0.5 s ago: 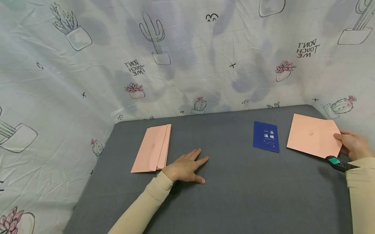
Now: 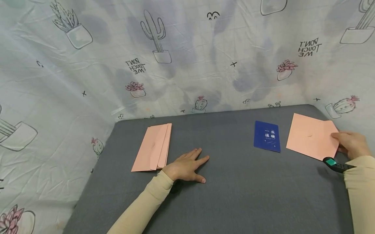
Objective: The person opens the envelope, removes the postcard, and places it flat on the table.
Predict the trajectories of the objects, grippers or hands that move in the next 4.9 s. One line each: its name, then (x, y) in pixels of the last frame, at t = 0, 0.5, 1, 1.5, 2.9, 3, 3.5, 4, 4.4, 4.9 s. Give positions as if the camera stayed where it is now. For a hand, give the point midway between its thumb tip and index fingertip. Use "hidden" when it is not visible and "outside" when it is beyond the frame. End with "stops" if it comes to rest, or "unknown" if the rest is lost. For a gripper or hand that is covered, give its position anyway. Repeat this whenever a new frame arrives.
pink envelope: (149, 148) (149, 148) (149, 148) (149, 148) (149, 148) (151, 146) (150, 147) (151, 145) (145, 143) (143, 143)

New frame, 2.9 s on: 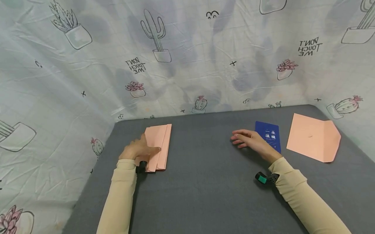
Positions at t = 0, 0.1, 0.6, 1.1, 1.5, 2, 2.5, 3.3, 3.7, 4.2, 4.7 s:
pink envelope: (152, 146) (151, 146) (150, 147) (151, 145) (145, 144) (143, 143) (143, 135) (154, 132) (169, 132) (179, 135) (190, 143)
left hand: (148, 142) (148, 141) (147, 141) (140, 134) (132, 128) (129, 127) (129, 121) (136, 118) (150, 120) (162, 123) (175, 129)

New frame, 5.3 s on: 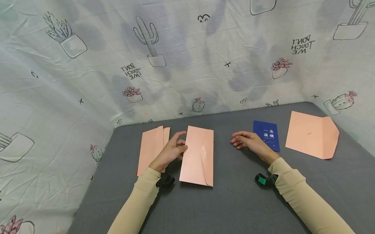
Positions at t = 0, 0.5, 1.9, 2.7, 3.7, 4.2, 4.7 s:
pink envelope: (197, 155) (201, 161) (211, 170) (212, 166) stops
left hand: (184, 139) (189, 144) (204, 175) (205, 173) stops

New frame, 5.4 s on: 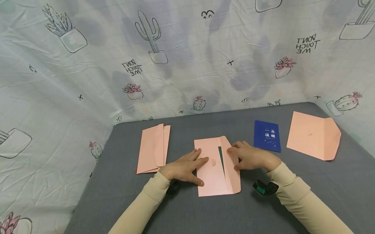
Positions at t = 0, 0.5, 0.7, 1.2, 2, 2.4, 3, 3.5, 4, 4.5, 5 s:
right hand: (229, 160) (227, 163) (226, 163) (219, 157) (218, 151) (217, 151) (217, 148) (220, 151) (220, 150) stops

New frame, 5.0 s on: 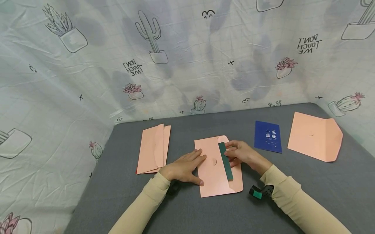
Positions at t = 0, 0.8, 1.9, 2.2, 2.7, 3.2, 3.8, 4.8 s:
dark green postcard: (226, 161) (227, 158) (228, 156) (228, 155) (229, 155) (230, 155) stops
right hand: (223, 151) (227, 147) (228, 144) (229, 144) (231, 143) (232, 143) (234, 143) (236, 142)

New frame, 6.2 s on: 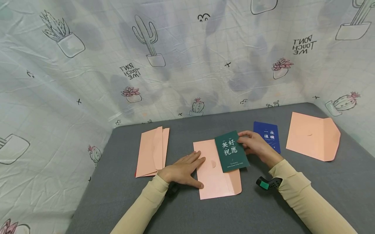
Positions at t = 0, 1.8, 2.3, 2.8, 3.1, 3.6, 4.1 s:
dark green postcard: (232, 151) (236, 141) (240, 137) (243, 135) (245, 134) (248, 135) (249, 136)
right hand: (236, 138) (243, 131) (248, 128) (252, 125) (254, 124) (257, 126) (259, 127)

